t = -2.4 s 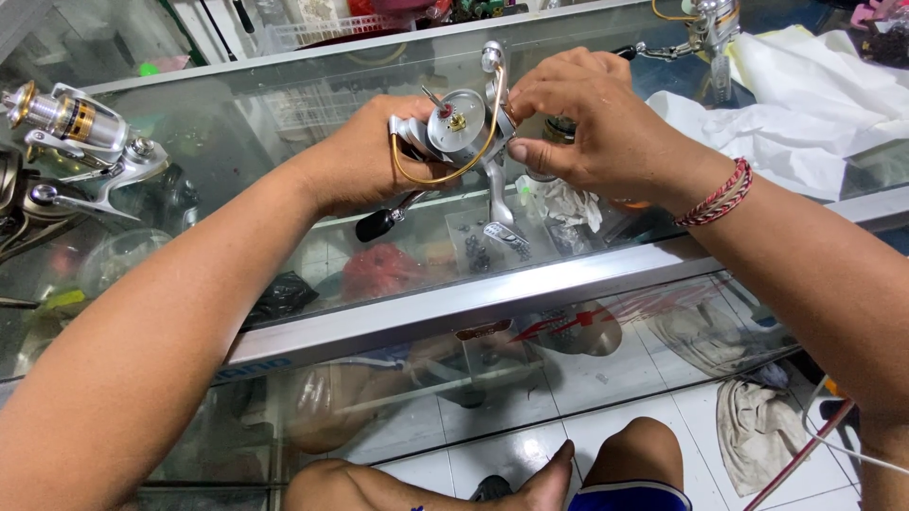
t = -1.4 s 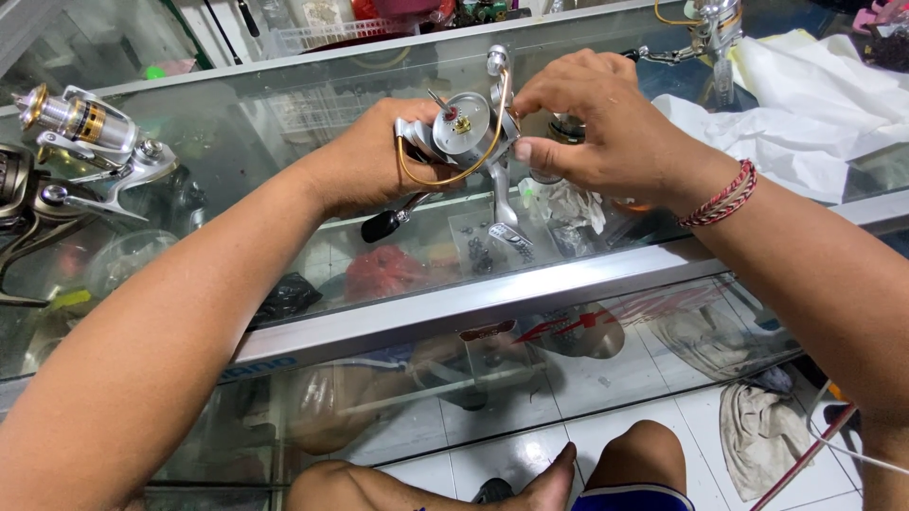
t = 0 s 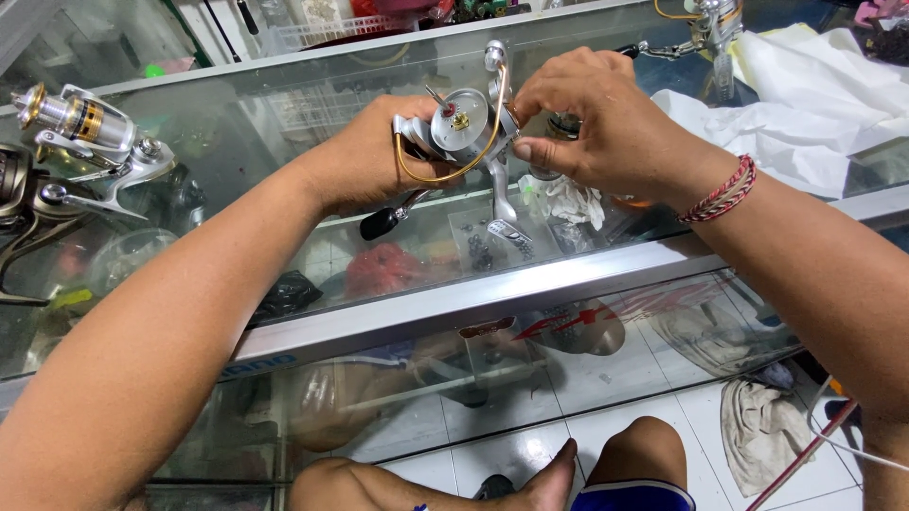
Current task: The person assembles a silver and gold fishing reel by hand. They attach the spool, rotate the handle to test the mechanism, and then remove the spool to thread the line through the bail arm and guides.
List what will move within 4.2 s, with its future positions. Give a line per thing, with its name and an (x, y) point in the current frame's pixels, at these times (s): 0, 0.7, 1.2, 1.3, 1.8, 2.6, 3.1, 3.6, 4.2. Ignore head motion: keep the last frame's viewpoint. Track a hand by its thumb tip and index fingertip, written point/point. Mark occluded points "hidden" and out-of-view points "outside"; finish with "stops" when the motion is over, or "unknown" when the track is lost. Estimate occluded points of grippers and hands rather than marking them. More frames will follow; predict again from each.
silver fishing reel with gold bail: (464, 129) (467, 130) (466, 130) (467, 128) (467, 129) (468, 129) (459, 130) (432, 117) (452, 116)
small crumpled tissue: (574, 202) (574, 202) (574, 202) (574, 202) (574, 202) (574, 202) (574, 202) (574, 202) (627, 161)
small red spool washer: (447, 109) (450, 108) (449, 110) (450, 109) (448, 110) (449, 109) (442, 109) (414, 96) (441, 97)
left hand: (469, 174)/(462, 155) (473, 174)/(463, 156) (473, 173)/(462, 156) (473, 175)/(470, 152) (472, 176)/(468, 155) (474, 175)/(468, 154) (464, 178)/(467, 151) (435, 168)/(428, 144) (465, 162)/(468, 131)
right hand: (516, 153)/(516, 132) (515, 155)/(517, 128) (514, 149)/(522, 138) (519, 151)/(521, 133) (514, 155)/(518, 138) (517, 149)/(515, 126) (521, 151)/(532, 140) (574, 42)/(581, 53) (586, 194)/(562, 159)

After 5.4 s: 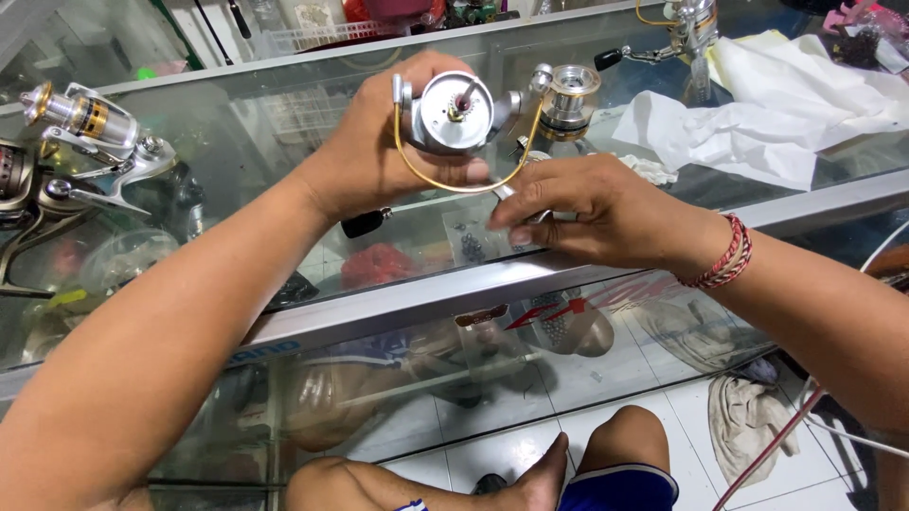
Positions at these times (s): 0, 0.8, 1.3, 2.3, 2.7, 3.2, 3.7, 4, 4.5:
silver fishing reel with gold bail: (454, 118) (433, 156) (437, 177) (416, 152) stops
small crumpled tissue: (646, 170) (646, 170) (646, 170) (646, 170) hidden hidden hidden hidden (594, 178)
small red spool washer: (463, 102) (472, 142) (469, 165) (453, 140) (455, 142) (453, 147) (521, 175) (512, 178) (497, 185)
left hand: (487, 174)/(477, 98) (438, 207)/(459, 153) (431, 229)/(455, 184) (429, 190)/(438, 152) (442, 195)/(436, 153) (439, 202)/(432, 159) (437, 197)/(430, 158) (439, 196)/(433, 157) (442, 199)/(437, 160)
right hand: (513, 244)/(492, 223) (522, 127)/(556, 140) (526, 136)/(546, 156) (580, 171)/(567, 156) (508, 145)/(504, 125) (447, 157)/(448, 143) (525, 181)/(511, 172) (525, 186)/(508, 176) (602, 185)/(588, 179)

